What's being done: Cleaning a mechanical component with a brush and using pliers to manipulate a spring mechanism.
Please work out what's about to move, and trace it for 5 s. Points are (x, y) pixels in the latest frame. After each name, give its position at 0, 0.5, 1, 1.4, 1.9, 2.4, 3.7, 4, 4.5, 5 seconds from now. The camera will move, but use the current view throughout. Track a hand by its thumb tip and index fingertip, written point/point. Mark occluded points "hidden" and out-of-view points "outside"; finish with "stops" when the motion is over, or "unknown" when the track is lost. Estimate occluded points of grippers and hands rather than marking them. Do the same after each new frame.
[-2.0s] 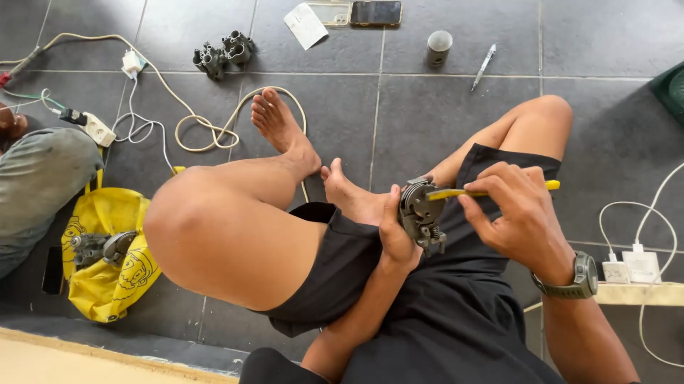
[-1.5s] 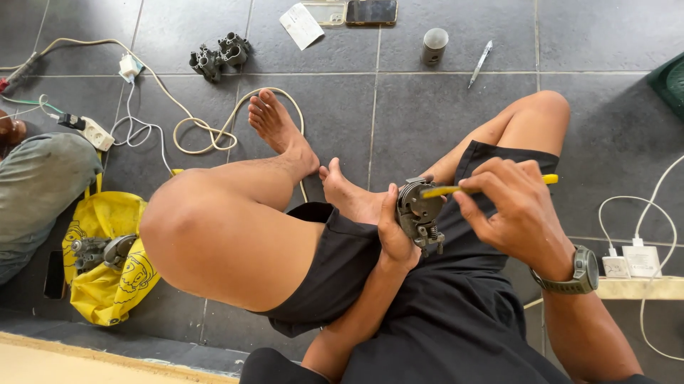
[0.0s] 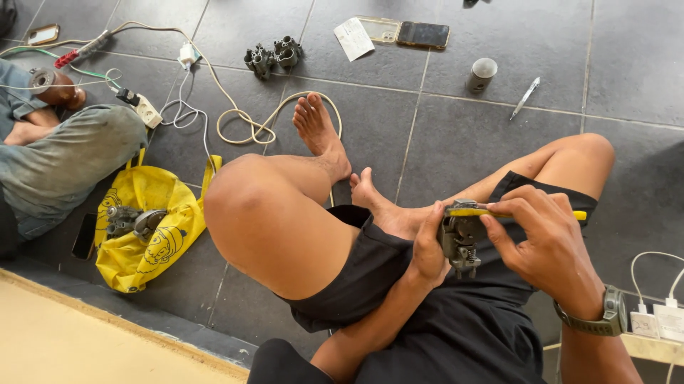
grey metal carburetor with round plate and spring: (462, 235) (455, 233) (453, 230) (453, 230) (445, 224) (455, 230) (445, 235) stops
yellow toothbrush: (502, 213) (497, 219) (498, 224) (498, 229) (497, 230) (496, 234) (494, 245) (501, 248) (506, 231) (524, 216)
left hand: (439, 200)/(477, 204) (431, 199)/(477, 205) (426, 199)/(472, 204) (426, 199)/(471, 203) (418, 197)/(461, 196) (430, 199)/(475, 202) (418, 206)/(461, 206) (412, 206)/(457, 205) (410, 208)/(455, 207) (414, 206)/(442, 217)
right hand: (484, 217)/(489, 212) (487, 222)/(489, 216) (491, 227)/(495, 224) (490, 230)/(493, 227) (488, 233)/(491, 231) (486, 233)/(488, 233) (481, 244)/(489, 246) (487, 248)/(495, 249) (483, 232)/(485, 228) (502, 215)/(504, 211)

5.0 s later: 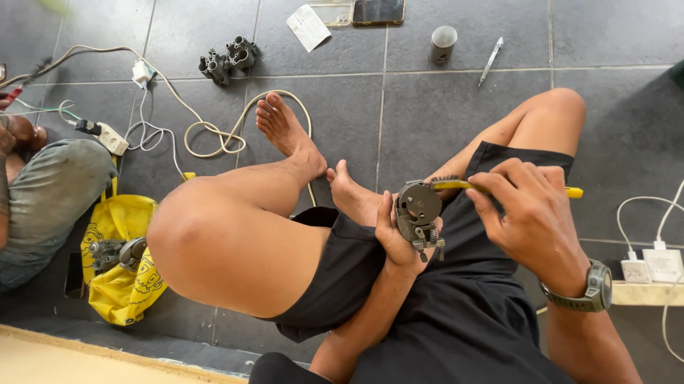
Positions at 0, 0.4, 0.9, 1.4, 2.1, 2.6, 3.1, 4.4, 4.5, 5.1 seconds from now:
grey metal carburetor with round plate and spring: (419, 217) (425, 218) (429, 220) (426, 221) (432, 212) (430, 212) (430, 214) (427, 218) stops
yellow toothbrush: (492, 187) (485, 192) (488, 198) (469, 203) (463, 199) (472, 195) (476, 193) (465, 200) (469, 197) (477, 201)
left hand: (387, 192)/(416, 199) (392, 191)/(428, 204) (399, 191)/(438, 206) (400, 189)/(448, 191) (399, 183)/(441, 182) (390, 183)/(449, 185) (403, 183)/(436, 188) (400, 188)/(441, 193) (401, 188)/(434, 203) (398, 194)/(442, 190)
right hand: (470, 189)/(471, 185) (470, 194)/(472, 186) (476, 202)/(474, 189) (457, 207)/(451, 195) (440, 212)/(442, 183) (460, 200)/(466, 185) (468, 198)/(469, 187) (460, 205)/(456, 197) (464, 201)/(459, 194) (464, 205)/(459, 203)

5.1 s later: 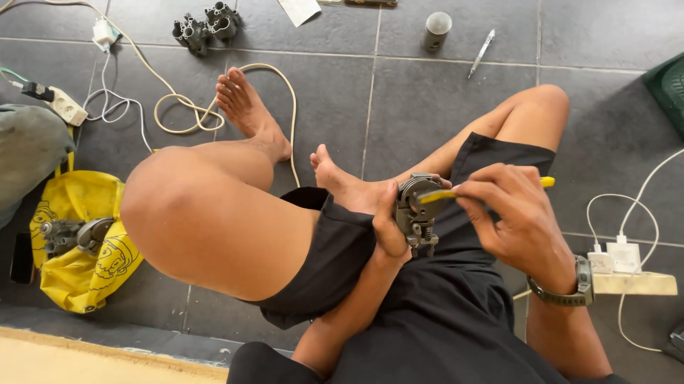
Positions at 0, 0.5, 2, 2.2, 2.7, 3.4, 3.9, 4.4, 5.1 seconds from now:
grey metal carburetor with round plate and spring: (418, 210) (415, 206) (409, 203) (408, 202) (412, 201) (424, 206) (428, 194) (418, 193) (421, 194)
yellow toothbrush: (474, 191) (493, 178) (490, 182) (488, 183) (477, 184) (467, 189) (452, 197) (481, 181) (465, 188)
left hand: (392, 182)/(437, 179) (388, 177)/(435, 169) (381, 176)/(428, 178) (380, 176)/(425, 180) (382, 173)/(423, 187) (399, 178)/(435, 175) (403, 172)/(435, 168) (383, 171)/(423, 174) (389, 171)/(417, 159)
right hand: (460, 195)/(456, 193) (478, 179)/(475, 176) (478, 186)/(473, 181) (476, 186)/(470, 181) (464, 187)/(459, 183) (442, 202)/(445, 174) (411, 206)/(438, 168) (451, 190)/(468, 160) (449, 195)/(450, 187)

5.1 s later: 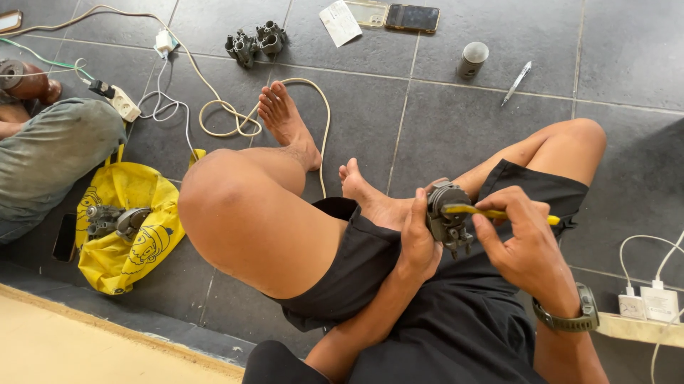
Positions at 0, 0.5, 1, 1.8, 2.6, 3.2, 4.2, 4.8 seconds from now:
grey metal carburetor with round plate and spring: (449, 215) (442, 215) (444, 217) (449, 216) (455, 214) (449, 211) (454, 210) (463, 215)
left hand: (419, 190)/(447, 181) (409, 194)/(435, 176) (413, 195)/(441, 179) (418, 202)/(434, 176) (430, 204)/(445, 176) (417, 202)/(434, 174) (423, 201)/(439, 172) (439, 209)/(453, 175)
right hand: (478, 219)/(480, 211) (470, 214)/(474, 207) (479, 205)/(482, 200) (470, 215)/(471, 210) (478, 215)/(476, 208) (487, 210)/(484, 204) (495, 211)/(492, 205) (486, 214)/(483, 205)

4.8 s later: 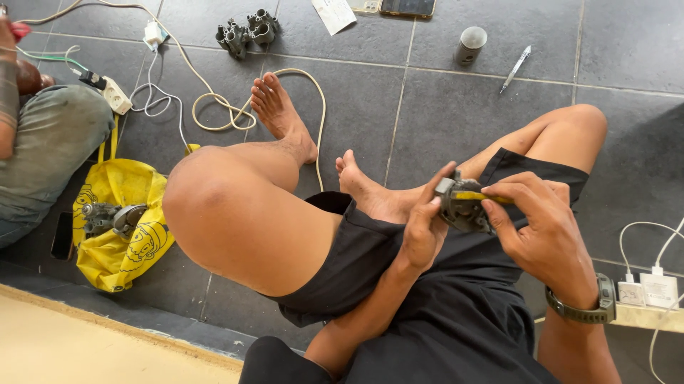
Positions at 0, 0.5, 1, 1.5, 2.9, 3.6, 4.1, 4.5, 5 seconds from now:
grey metal carburetor with round plate and spring: (463, 205) (462, 206) (454, 202) (460, 207) (459, 212) (446, 203) (450, 204) (444, 202) (434, 204)
yellow toothbrush: (496, 197) (495, 199) (492, 203) (494, 205) (489, 207) (493, 205) (490, 204) (488, 207) (518, 203)
left hand: (438, 199)/(452, 164) (441, 200)/(458, 168) (423, 192)/(439, 163) (435, 197)/(452, 171) (437, 196)/(460, 174) (412, 187)/(435, 164) (422, 191)/(443, 168) (412, 190)/(433, 166) (396, 189)/(436, 168)
right hand: (486, 203)/(483, 195) (483, 205)/(480, 196) (483, 208)/(482, 200) (482, 209)/(480, 198) (478, 212)/(474, 201) (482, 210)/(481, 200) (477, 211)/(475, 199) (474, 212)/(473, 202) (505, 204)/(504, 196)

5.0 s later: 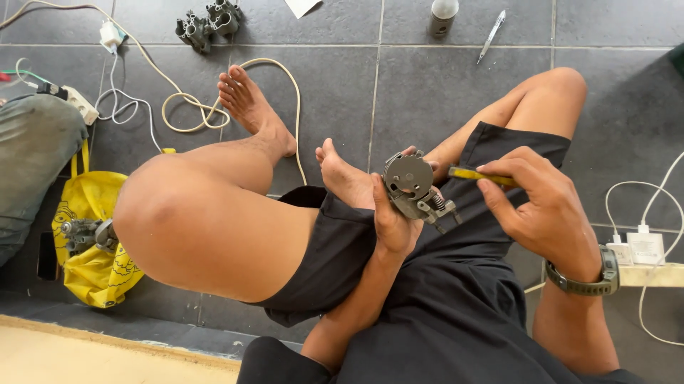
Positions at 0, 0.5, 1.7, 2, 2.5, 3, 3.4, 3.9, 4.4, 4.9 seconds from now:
grey metal carburetor with round plate and spring: (414, 187) (407, 201) (418, 205) (421, 203) stops
yellow toothbrush: (495, 178) (497, 181) (482, 186) (488, 188) (487, 187) (486, 191) stops
left hand: (373, 175)/(412, 149) (372, 177)/(424, 170) (387, 178)/(435, 184) (388, 175)/(425, 178) (393, 174)/(433, 178) (390, 174)/(430, 175) (390, 176)/(432, 175) stops
right hand: (483, 180)/(481, 172) (485, 182)/(481, 169) (470, 191)/(465, 177) (469, 192)/(463, 180) (466, 191)/(460, 181) (466, 197)/(459, 187) stops

